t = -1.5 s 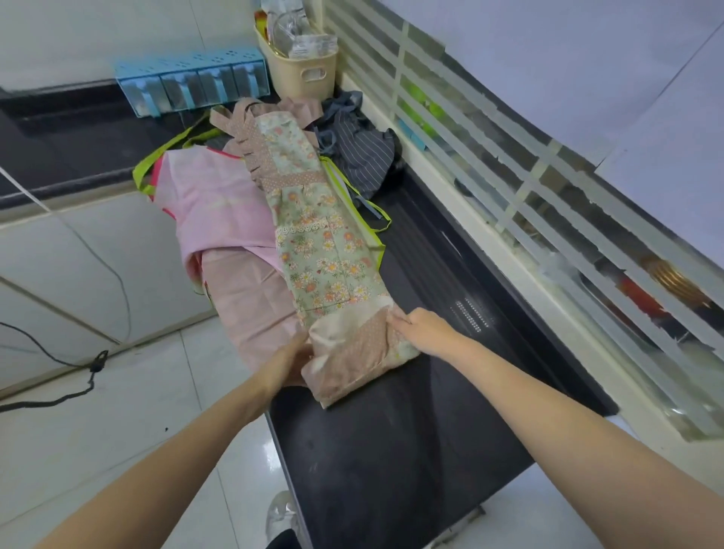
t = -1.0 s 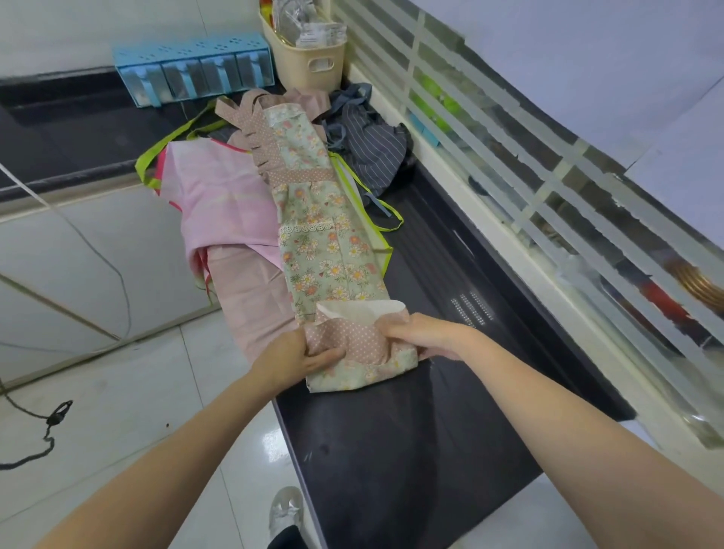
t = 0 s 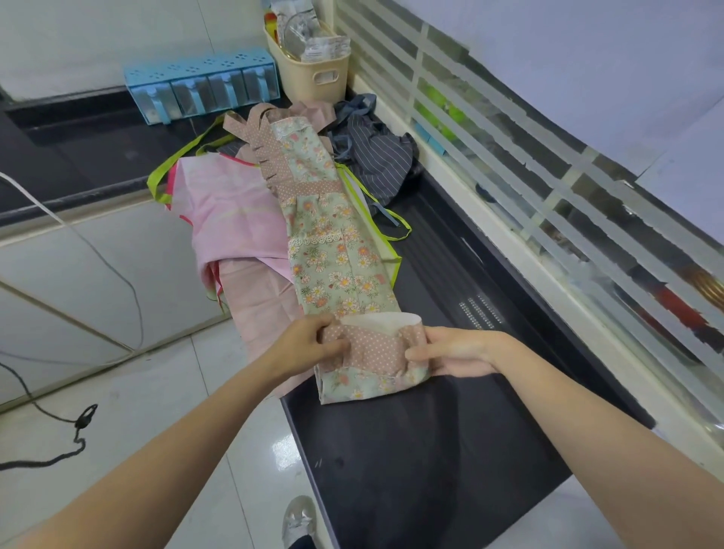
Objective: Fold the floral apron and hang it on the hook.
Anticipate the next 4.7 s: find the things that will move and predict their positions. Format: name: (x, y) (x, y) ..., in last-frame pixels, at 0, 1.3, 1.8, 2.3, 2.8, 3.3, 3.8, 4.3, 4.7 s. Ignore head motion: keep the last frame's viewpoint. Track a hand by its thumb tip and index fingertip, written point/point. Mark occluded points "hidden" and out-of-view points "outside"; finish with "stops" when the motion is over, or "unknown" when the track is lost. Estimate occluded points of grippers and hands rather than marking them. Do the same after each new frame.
floral apron with pink polka-dot trim: (331, 251) (330, 257) (331, 258) (327, 236) (321, 241) (310, 234) (309, 216) stops
left hand: (353, 344)/(332, 347) (343, 349)/(344, 340) (360, 370)/(364, 351) (327, 294)/(326, 292) (299, 313)/(297, 321) (345, 369)/(344, 315) (313, 292)/(324, 284) (289, 247)/(291, 274) (268, 231)/(267, 246)
right hand: (401, 356)/(386, 342) (382, 335)/(409, 349) (424, 394)/(389, 347) (398, 297)/(402, 316) (381, 286)/(377, 299) (345, 322)/(348, 284) (360, 298)/(359, 285) (360, 241)/(370, 266) (361, 236)/(372, 259)

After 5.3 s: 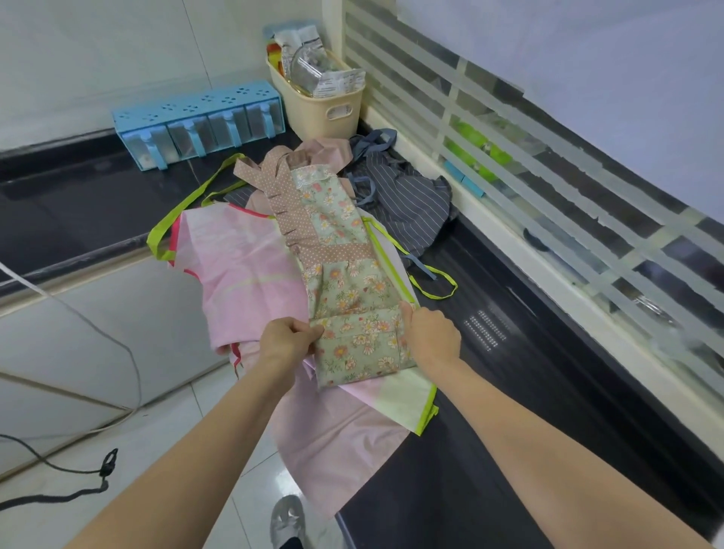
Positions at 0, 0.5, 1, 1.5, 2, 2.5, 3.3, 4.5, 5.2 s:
floral apron with pink polka-dot trim: (346, 281) (336, 277) (331, 265) (314, 256) (309, 247) (308, 231) (305, 236) (307, 241) (326, 215)
left hand: (317, 329)/(310, 337) (360, 378)/(359, 321) (318, 285)/(335, 308) (295, 274)/(303, 287) (313, 295)/(305, 274) (299, 284)/(315, 267) (292, 216)/(284, 230) (300, 227)/(296, 222) (319, 207)/(311, 207)
right hand: (404, 298)/(417, 323) (382, 351)/(384, 312) (383, 341)/(380, 305) (350, 253)/(376, 269) (346, 253)/(367, 264) (328, 279)/(324, 253) (329, 218)/(355, 228) (312, 230)/(319, 227) (351, 148)/(361, 153)

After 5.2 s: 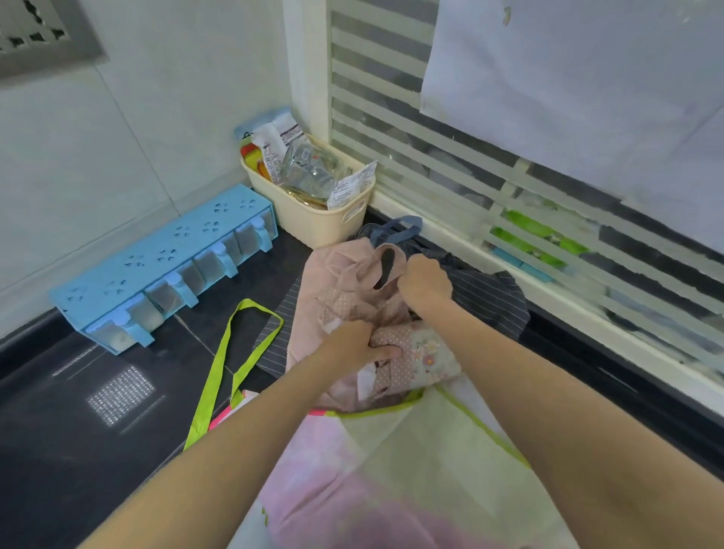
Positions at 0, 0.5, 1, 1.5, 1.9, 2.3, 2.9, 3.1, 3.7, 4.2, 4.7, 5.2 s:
floral apron with pink polka-dot trim: (405, 353) (468, 337) (458, 313) (452, 327) (447, 326) (452, 327) (452, 327) (446, 328) (465, 288) (457, 258) (466, 251) (474, 204)
left hand: (399, 350)/(375, 341) (453, 338)/(437, 309) (446, 302)/(441, 284) (433, 312)/(439, 289) (420, 322)/(428, 296) (433, 319)/(439, 290) (439, 311)/(447, 285) (434, 318)/(432, 291) (465, 278)/(467, 250) (454, 233)/(459, 220) (484, 226)/(478, 237) (484, 169)/(471, 195)
right hand: (411, 267)/(416, 264) (479, 264)/(479, 264) (450, 248)/(454, 267) (450, 279)/(464, 284) (524, 274)/(502, 266) (467, 267)/(475, 277) (498, 340)/(510, 328) (464, 351)/(482, 334) (485, 307)/(484, 314) (494, 317)/(496, 334) (485, 288)/(478, 276) (535, 243)/(543, 225)

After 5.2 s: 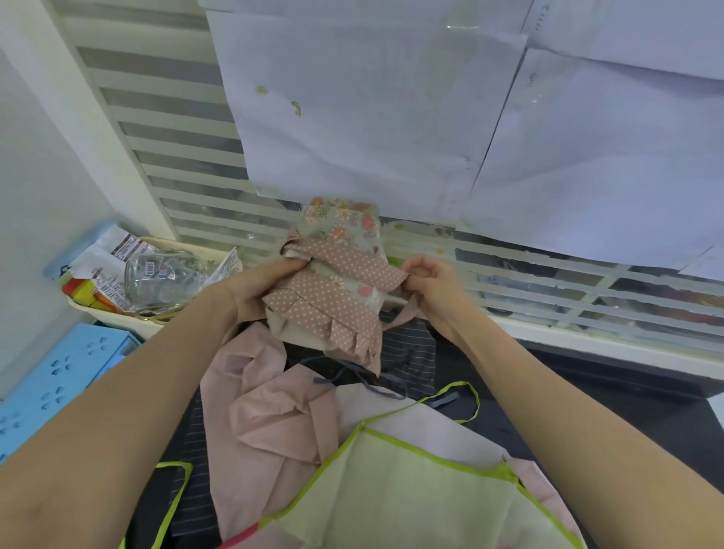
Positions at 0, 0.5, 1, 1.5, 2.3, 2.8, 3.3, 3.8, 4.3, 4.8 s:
floral apron with pink polka-dot trim: (331, 283) (349, 328) (358, 373) (368, 344) (362, 331) (362, 314) (356, 311) (365, 313) (350, 309) (346, 313)
left hand: (321, 266)/(324, 279) (339, 316)/(353, 315) (363, 374)/(367, 356) (380, 332)/(364, 321) (370, 313)/(367, 280) (366, 298)/(359, 266) (354, 287)/(346, 257) (356, 309)/(365, 264) (356, 299)/(355, 265) (349, 300)/(351, 260)
right hand: (400, 288)/(398, 275) (420, 293)/(416, 280) (372, 291)/(365, 281) (366, 289)/(371, 272) (391, 301)/(399, 298) (411, 301)/(425, 302) (414, 307)/(419, 277) (403, 297)/(392, 291) (420, 291)/(409, 270) (371, 268)/(377, 248)

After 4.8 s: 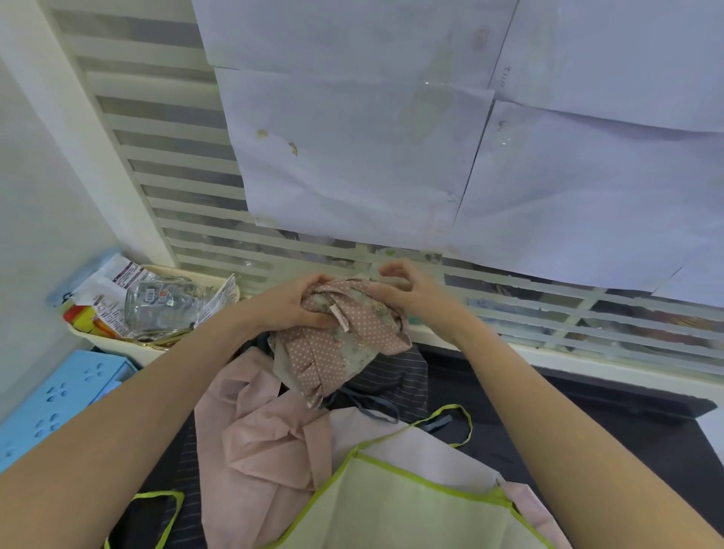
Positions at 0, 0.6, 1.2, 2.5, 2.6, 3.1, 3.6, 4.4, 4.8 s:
floral apron with pink polka-dot trim: (339, 336) (389, 320) (393, 298) (352, 353) (350, 353) (379, 371) (396, 366) (399, 324) (394, 306)
left hand: (342, 323)/(344, 285) (365, 328)/(377, 312) (345, 286)/(369, 307) (346, 347)/(353, 319) (351, 348)/(353, 320) (373, 347)/(364, 332) (373, 356)/(356, 347) (332, 302)/(313, 315) (339, 283)/(352, 279)
right hand: (363, 293)/(369, 274) (432, 303)/(394, 298) (413, 303)/(420, 277) (381, 332)/(384, 329) (375, 344)/(382, 319) (382, 360)/(386, 353) (404, 348)/(408, 351) (417, 303)/(416, 314) (418, 292)/(404, 306)

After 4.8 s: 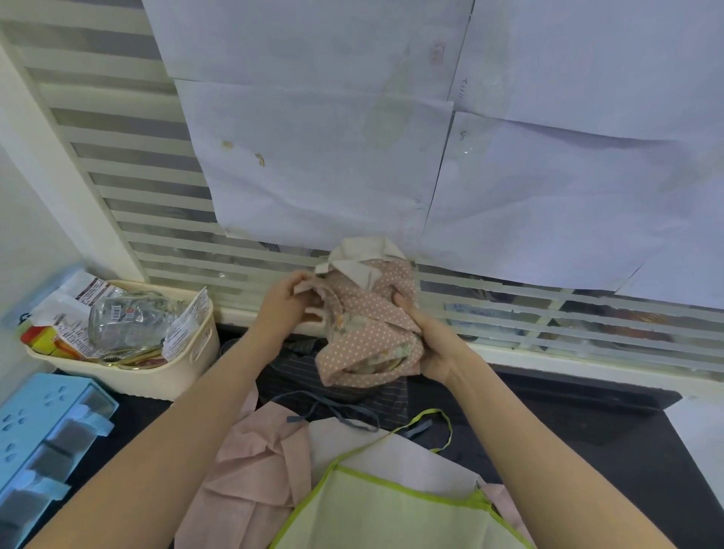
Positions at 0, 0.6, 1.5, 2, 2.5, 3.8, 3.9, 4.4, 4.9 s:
floral apron with pink polka-dot trim: (368, 315) (351, 340) (343, 341) (350, 330) (366, 353) (355, 271) (353, 263) (341, 236) (341, 245)
left hand: (313, 294)/(325, 290) (342, 295)/(349, 303) (336, 280)/(345, 288) (313, 298)/(313, 296) (366, 349)/(375, 294) (334, 277)/(329, 251) (332, 270)/(325, 244) (316, 234)/(317, 225) (316, 234)/(317, 231)
right hand: (391, 300)/(378, 314) (380, 300)/(366, 301) (393, 290)/(362, 313) (375, 328)/(369, 318) (384, 309)/(384, 308) (398, 291)/(398, 282) (401, 278)/(396, 269) (391, 265)/(389, 264) (379, 269)/(357, 272)

